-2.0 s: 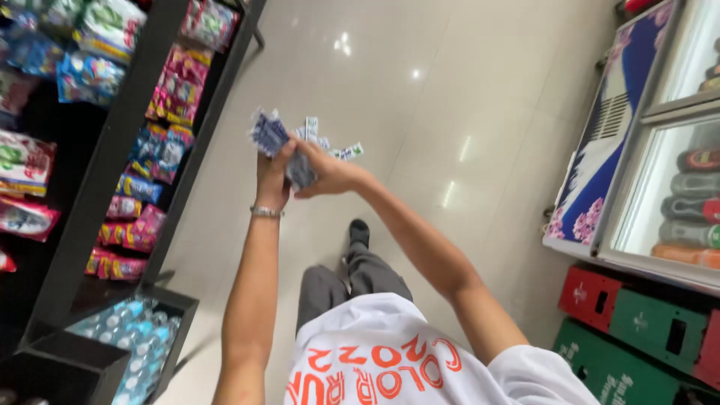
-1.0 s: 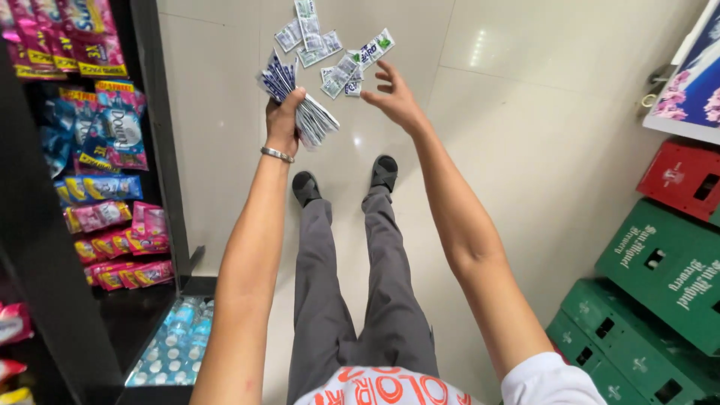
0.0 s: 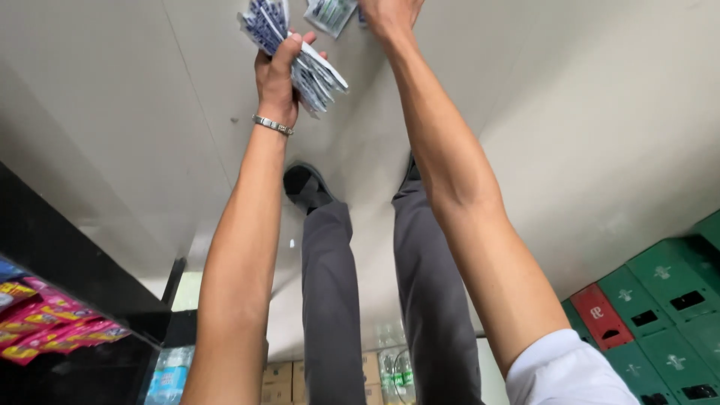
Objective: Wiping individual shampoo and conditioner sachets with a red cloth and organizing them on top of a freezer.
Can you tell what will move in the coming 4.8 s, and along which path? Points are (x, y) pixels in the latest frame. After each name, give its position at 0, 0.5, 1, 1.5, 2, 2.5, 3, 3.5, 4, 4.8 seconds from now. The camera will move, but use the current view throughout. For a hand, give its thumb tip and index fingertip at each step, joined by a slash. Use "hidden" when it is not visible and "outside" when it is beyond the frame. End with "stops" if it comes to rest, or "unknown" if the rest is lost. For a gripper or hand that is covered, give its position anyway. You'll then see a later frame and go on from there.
large bundle of sachets: (295, 56) (306, 80) hidden hidden hidden hidden hidden hidden hidden hidden
small bunch of sachets: (335, 13) (408, 5) hidden hidden hidden hidden hidden hidden hidden hidden
left hand: (293, 42)/(294, 29) (297, 70)/(319, 53) unknown
right hand: outside (399, 9)/outside unknown

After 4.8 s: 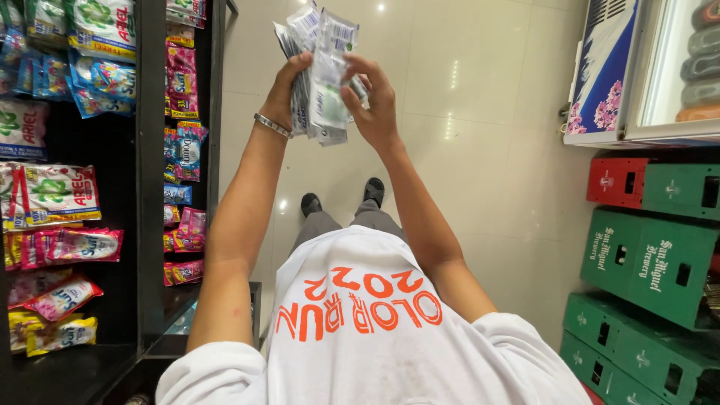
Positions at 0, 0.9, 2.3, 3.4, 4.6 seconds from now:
large bundle of sachets: (315, 79) (341, 65) (269, 66) (303, 102) (337, 102)
small bunch of sachets: (305, 97) (305, 97) (305, 97) (317, 102) (358, 102)
left hand: (306, 58)/(324, 55) (334, 31)/(346, 25) (279, 58)/(268, 61) (311, 99)/(301, 100) (344, 102)/(339, 97)
right hand: (337, 88)/(345, 58) (345, 56)/(340, 26) (316, 84)/(325, 83) (313, 108)/(326, 116) (356, 101)/(358, 107)

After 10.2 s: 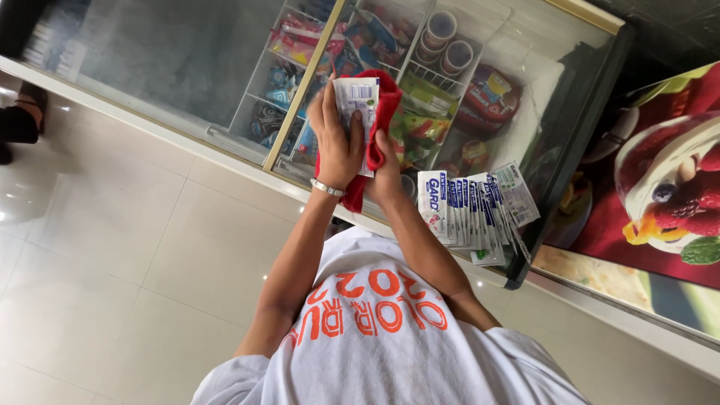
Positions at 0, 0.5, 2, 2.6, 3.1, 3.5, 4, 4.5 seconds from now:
red cloth: (380, 118) (376, 107) (433, 136) (472, 125) (460, 124) (390, 105) (386, 105) (349, 146)
white and pink Gard sachet: (358, 121) hidden (380, 126) (381, 137) stops
white and pink Gard sachet: (432, 205) (432, 205) (432, 205) (437, 203) (387, 136) (362, 146) (363, 147) (326, 137)
left hand: (359, 113)/(333, 82) (362, 154)/(367, 104) (376, 145)/(380, 119) (428, 194)/(432, 163) (374, 153)/(371, 129) (357, 157)/(363, 157) (358, 146)/(362, 111) (301, 117)/(305, 95)
right hand: (381, 134)/(374, 134) (375, 129)/(378, 100) (457, 128)/(453, 113) (516, 122)/(513, 109) (501, 129)/(504, 105) (371, 127)/(374, 89) (382, 109)/(375, 71) (352, 131)/(365, 98)

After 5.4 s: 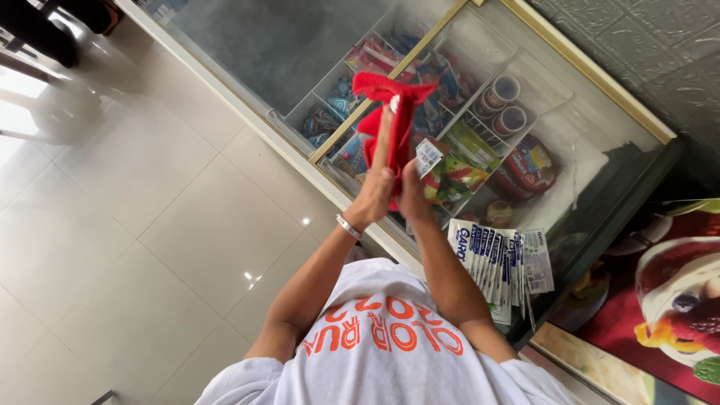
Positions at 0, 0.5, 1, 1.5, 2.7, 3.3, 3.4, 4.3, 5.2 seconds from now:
red cloth: (394, 124) (421, 101) (406, 109) (395, 144) (471, 154) (514, 178) (511, 181) (375, 131) (344, 180)
white and pink Gard sachet: (394, 107) (398, 113) (402, 118) (405, 124) (398, 157) (395, 149) stops
white and pink Gard sachet: (461, 243) (461, 243) (461, 243) (461, 243) (461, 243) (472, 251) (470, 252) (356, 157) (316, 194)
left hand: (391, 173)/(392, 113) (392, 149)/(409, 112) (370, 157)/(396, 115) (391, 139)/(399, 98) (387, 170)/(371, 169) (459, 247)/(465, 221) (459, 241)/(462, 217) (413, 190)/(400, 125) (340, 163)/(336, 149)
right hand: (390, 171)/(399, 145) (402, 130)/(422, 94) (391, 125)/(407, 96) (388, 172)/(410, 127) (481, 131)/(488, 124) (527, 162)/(531, 160) (523, 166)/(529, 161) (406, 174)/(398, 153) (383, 162)/(383, 148)

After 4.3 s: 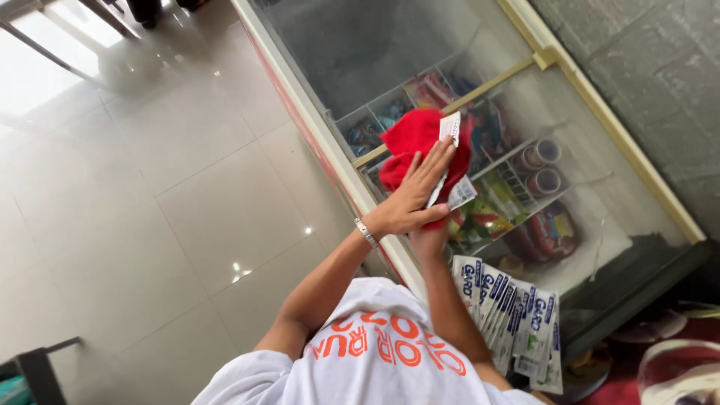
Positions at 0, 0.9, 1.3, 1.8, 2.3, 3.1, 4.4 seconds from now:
red cloth: (422, 152) (384, 186) (403, 156) (440, 120) (434, 112) (397, 89) (510, 261)
white and pink Gard sachet: (447, 146) (391, 172) (406, 148) (437, 99) (449, 71) (236, 58) (453, 194)
left hand: (451, 210)/(455, 148) (388, 167)/(388, 155) (381, 149)/(398, 132) (440, 203)/(458, 151) (451, 184)/(441, 116) (338, 118)/(367, 80) (434, 208)/(448, 193)
right hand: (441, 198)/(436, 177) (426, 179)/(428, 167) (367, 205)/(379, 171) (480, 173)/(465, 151) (430, 160)/(418, 133) (402, 102)/(421, 87) (549, 265)/(556, 269)

